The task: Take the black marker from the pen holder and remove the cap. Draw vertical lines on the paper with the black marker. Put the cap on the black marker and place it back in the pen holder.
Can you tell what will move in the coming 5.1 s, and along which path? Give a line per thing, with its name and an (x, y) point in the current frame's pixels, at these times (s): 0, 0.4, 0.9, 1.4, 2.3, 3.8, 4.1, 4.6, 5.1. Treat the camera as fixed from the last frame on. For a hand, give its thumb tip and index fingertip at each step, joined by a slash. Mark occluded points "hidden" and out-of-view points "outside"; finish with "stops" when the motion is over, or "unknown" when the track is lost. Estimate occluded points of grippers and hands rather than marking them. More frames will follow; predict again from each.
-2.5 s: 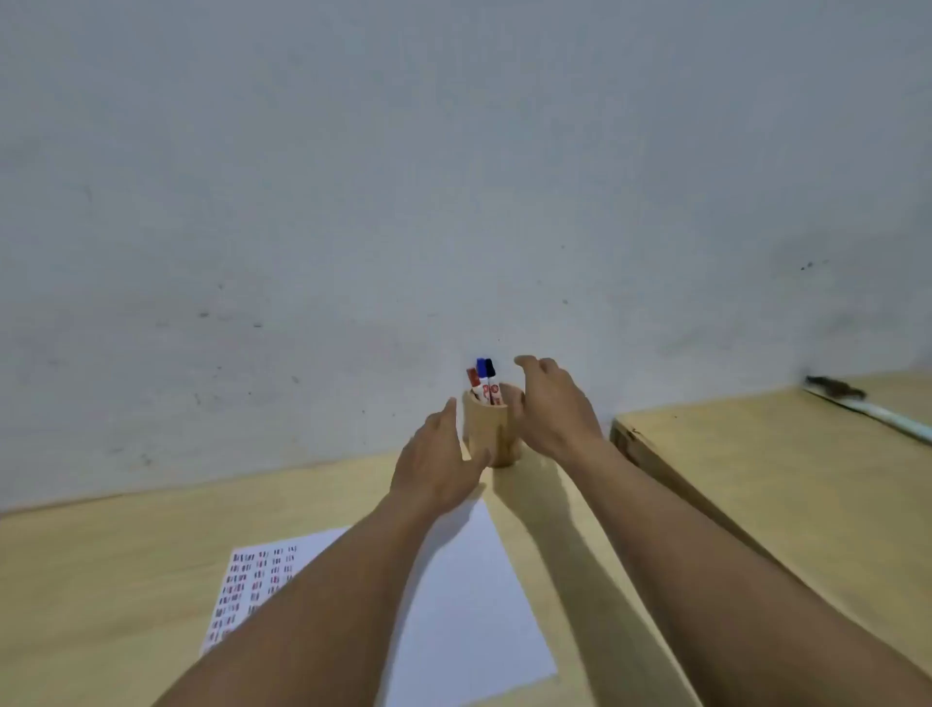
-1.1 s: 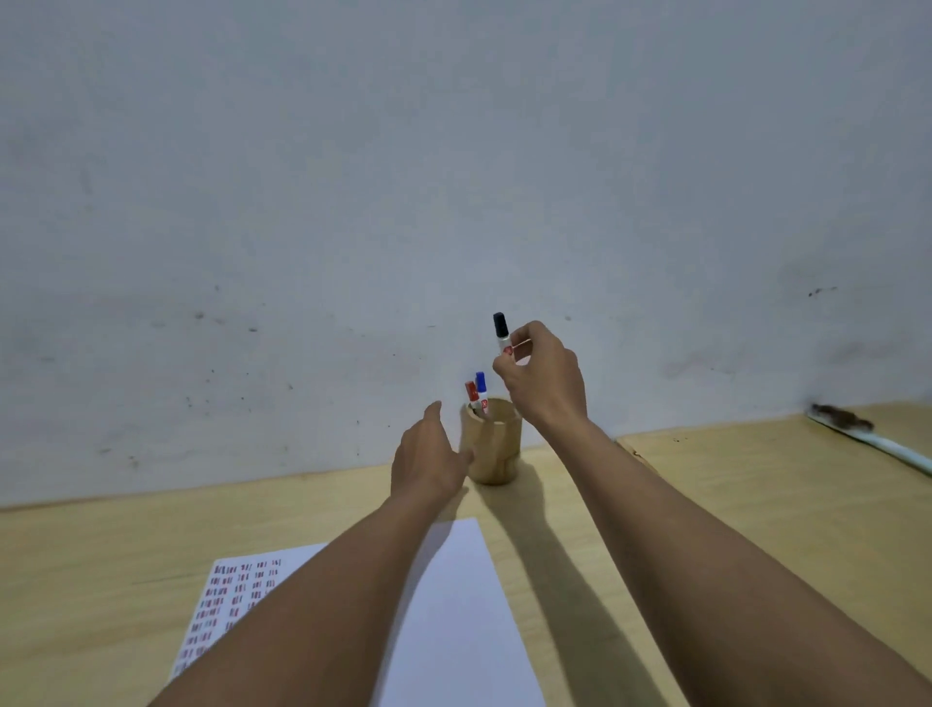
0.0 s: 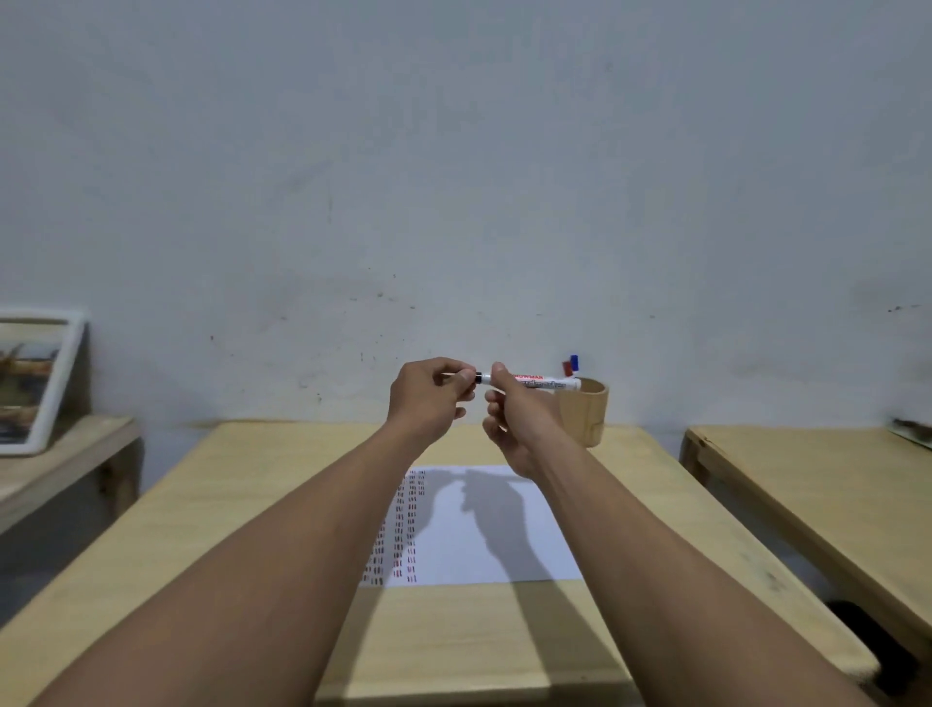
black marker: (529, 380) (486, 391) (459, 419) (466, 446) (457, 458) (489, 407) (492, 404) (505, 400) (581, 367)
black marker cap: (470, 378) (411, 399) (385, 436) (362, 469) (362, 469) (429, 412) (437, 405) (474, 382) (580, 334)
left hand: (465, 374)/(475, 377) (404, 390)/(410, 400) (349, 467)/(357, 469) (354, 491)/(344, 476) (363, 495)/(352, 473) (425, 404)/(429, 413) (435, 395)/(438, 404) (468, 365)/(476, 372) (539, 384)/(536, 377)
right hand: (494, 367)/(486, 383) (450, 391)/(446, 398) (430, 425)/(424, 438) (432, 464)/(438, 476) (428, 479)/(438, 494) (459, 408)/(452, 413) (466, 397)/(459, 408) (502, 409)/(495, 402) (580, 365)/(578, 378)

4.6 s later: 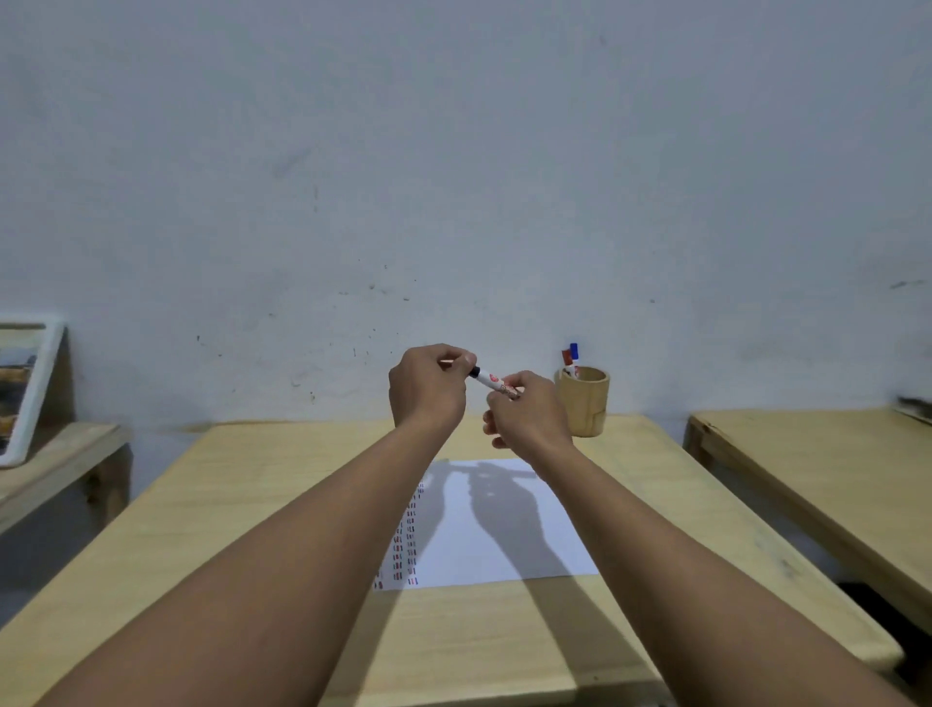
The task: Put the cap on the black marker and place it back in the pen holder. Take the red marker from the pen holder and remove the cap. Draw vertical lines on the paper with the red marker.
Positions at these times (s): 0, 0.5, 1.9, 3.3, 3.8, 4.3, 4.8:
black marker: (505, 388) (584, 351) hidden (588, 371) stops
black marker cap: (472, 370) (580, 318) hidden (591, 354) stops
red marker: (571, 372) hidden (577, 360) (507, 343) (463, 368) (444, 410) (452, 451)
red marker cap: (566, 356) (566, 356) (573, 350) (458, 349) (383, 404) (368, 439) (355, 471)
left hand: (465, 352)/(474, 360) (540, 371)/(537, 364) (565, 412)/(571, 399) (449, 340)/(457, 343) (382, 392)/(387, 400) (350, 465)/(360, 465) (355, 494)/(342, 476)
right hand: (502, 397)/(495, 390) (582, 350)/(581, 363) (575, 357)/(581, 367) (469, 330)/(461, 354) (425, 373)/(422, 383) (414, 426)/(413, 436) (428, 467)/(438, 484)

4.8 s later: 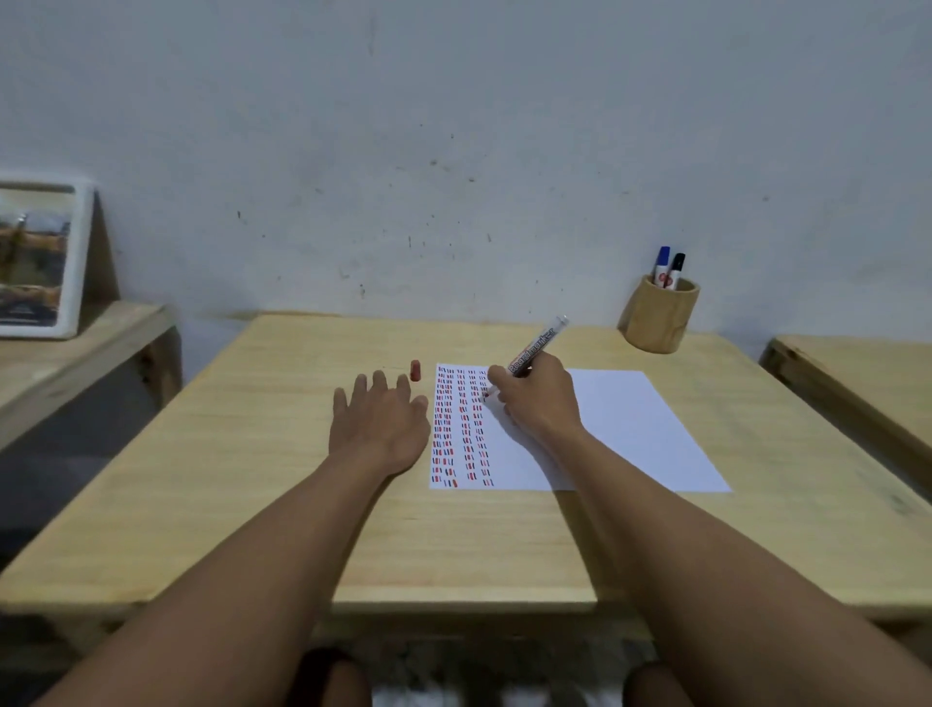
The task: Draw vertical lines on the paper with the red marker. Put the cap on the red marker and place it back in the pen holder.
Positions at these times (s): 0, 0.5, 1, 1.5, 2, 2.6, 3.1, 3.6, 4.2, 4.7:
red marker: (527, 356) (525, 359) (525, 359) (536, 355) (551, 328) (606, 289) (627, 279) (628, 265) (712, 227) (696, 261)
red marker cap: (415, 370) (415, 370) (415, 370) (415, 370) (458, 340) (524, 294) (556, 276) (600, 249) (713, 186) (709, 230)
left hand: (417, 393)/(400, 374) (418, 396)/(398, 374) (418, 395)/(398, 374) (406, 382)/(395, 383) (414, 361)/(417, 360) (515, 290)/(519, 290) (547, 275)/(549, 276) (594, 235)/(595, 235) (642, 267)/(630, 259) (684, 315)/(649, 289)
right hand: (497, 371)/(505, 389) (499, 376)/(507, 395) (497, 378)/(510, 397) (504, 369)/(507, 388) (521, 332)/(516, 346) (560, 288)/(558, 292) (578, 271)/(577, 280) (621, 275)/(608, 270) (704, 227)/(697, 237) (690, 253)/(690, 267)

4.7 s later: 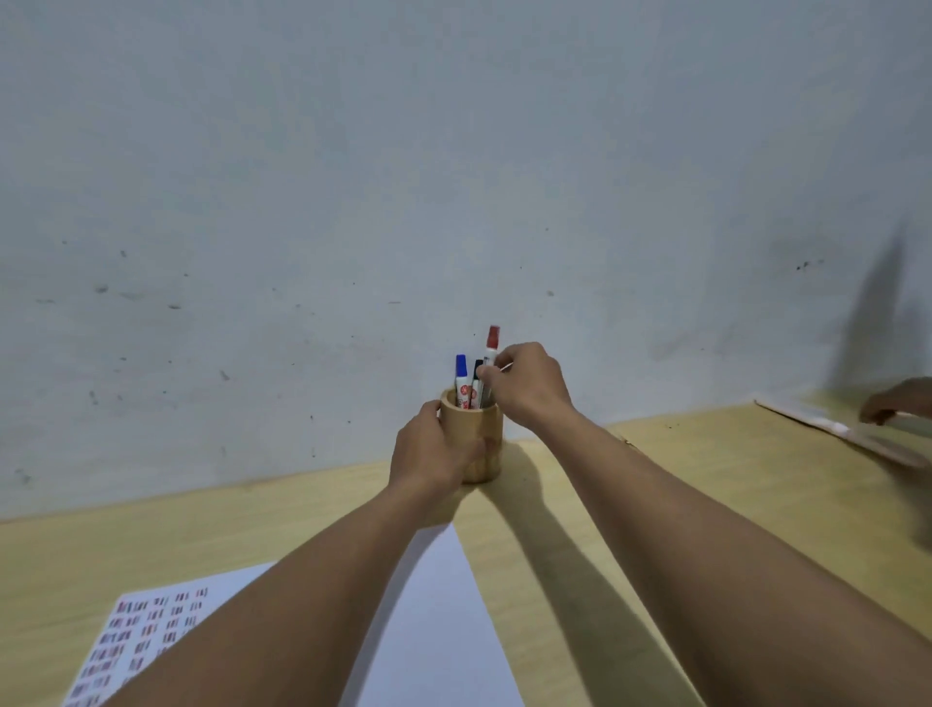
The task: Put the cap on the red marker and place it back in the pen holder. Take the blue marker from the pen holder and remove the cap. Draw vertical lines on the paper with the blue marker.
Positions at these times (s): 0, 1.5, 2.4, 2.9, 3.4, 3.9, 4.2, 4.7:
red marker: (488, 373) (461, 401) stops
red marker cap: (494, 337) (456, 386) stops
blue marker: (463, 392) (478, 354) (346, 353) (298, 392) (238, 511) (251, 543) (242, 568) (235, 577)
blue marker cap: (462, 364) (478, 300) (275, 355) (169, 425) (60, 610) (63, 621) stops
left hand: (490, 438)/(452, 406) (471, 432)/(436, 403) (277, 353)/(290, 346) (152, 404)/(170, 429) (39, 593)/(62, 580) (22, 636)/(13, 586) (20, 698)/(29, 633) (18, 701)/(28, 635)
right hand: (483, 363)/(489, 378) (476, 321)/(485, 319) (340, 344)/(374, 379) (239, 399)/(221, 415) (182, 548)/(178, 562) (201, 583)/(215, 593) (200, 604)/(213, 632) (203, 614)/(217, 642)

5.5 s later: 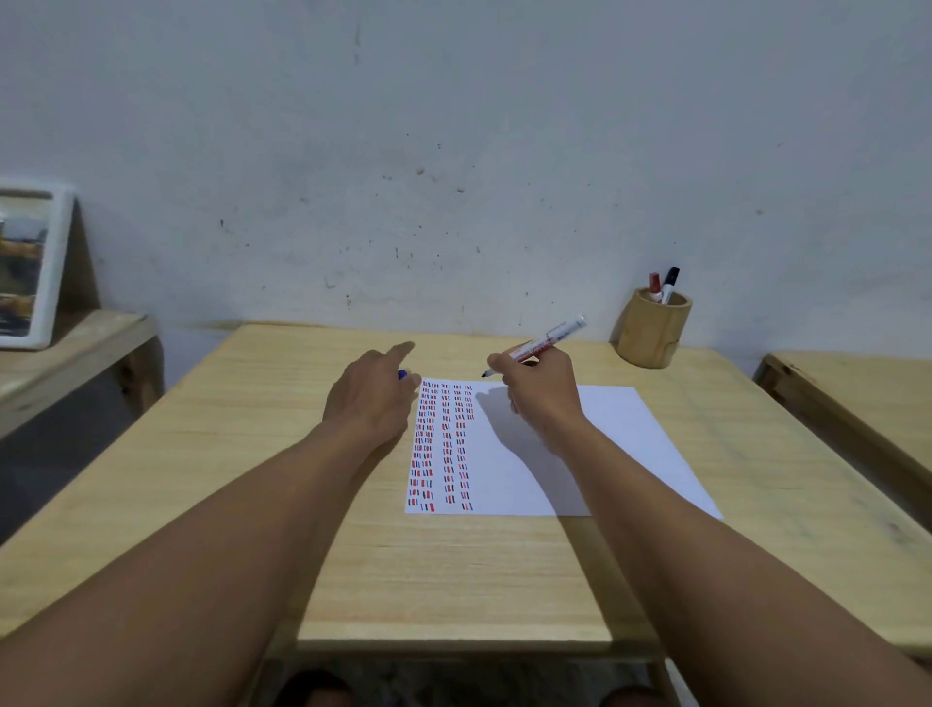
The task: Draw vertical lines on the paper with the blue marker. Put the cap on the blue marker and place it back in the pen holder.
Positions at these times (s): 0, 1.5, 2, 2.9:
blue marker: (536, 346) (613, 308) (640, 293) (683, 284)
blue marker cap: (402, 375) (551, 299) (620, 261) (690, 253)
left hand: (411, 371)/(404, 344) (546, 286)/(556, 290) (622, 224)/(629, 247) (669, 327)/(641, 313)
right hand: (495, 358)/(497, 366) (576, 290)/(611, 306) (633, 289)/(622, 303) (688, 268)/(689, 281)

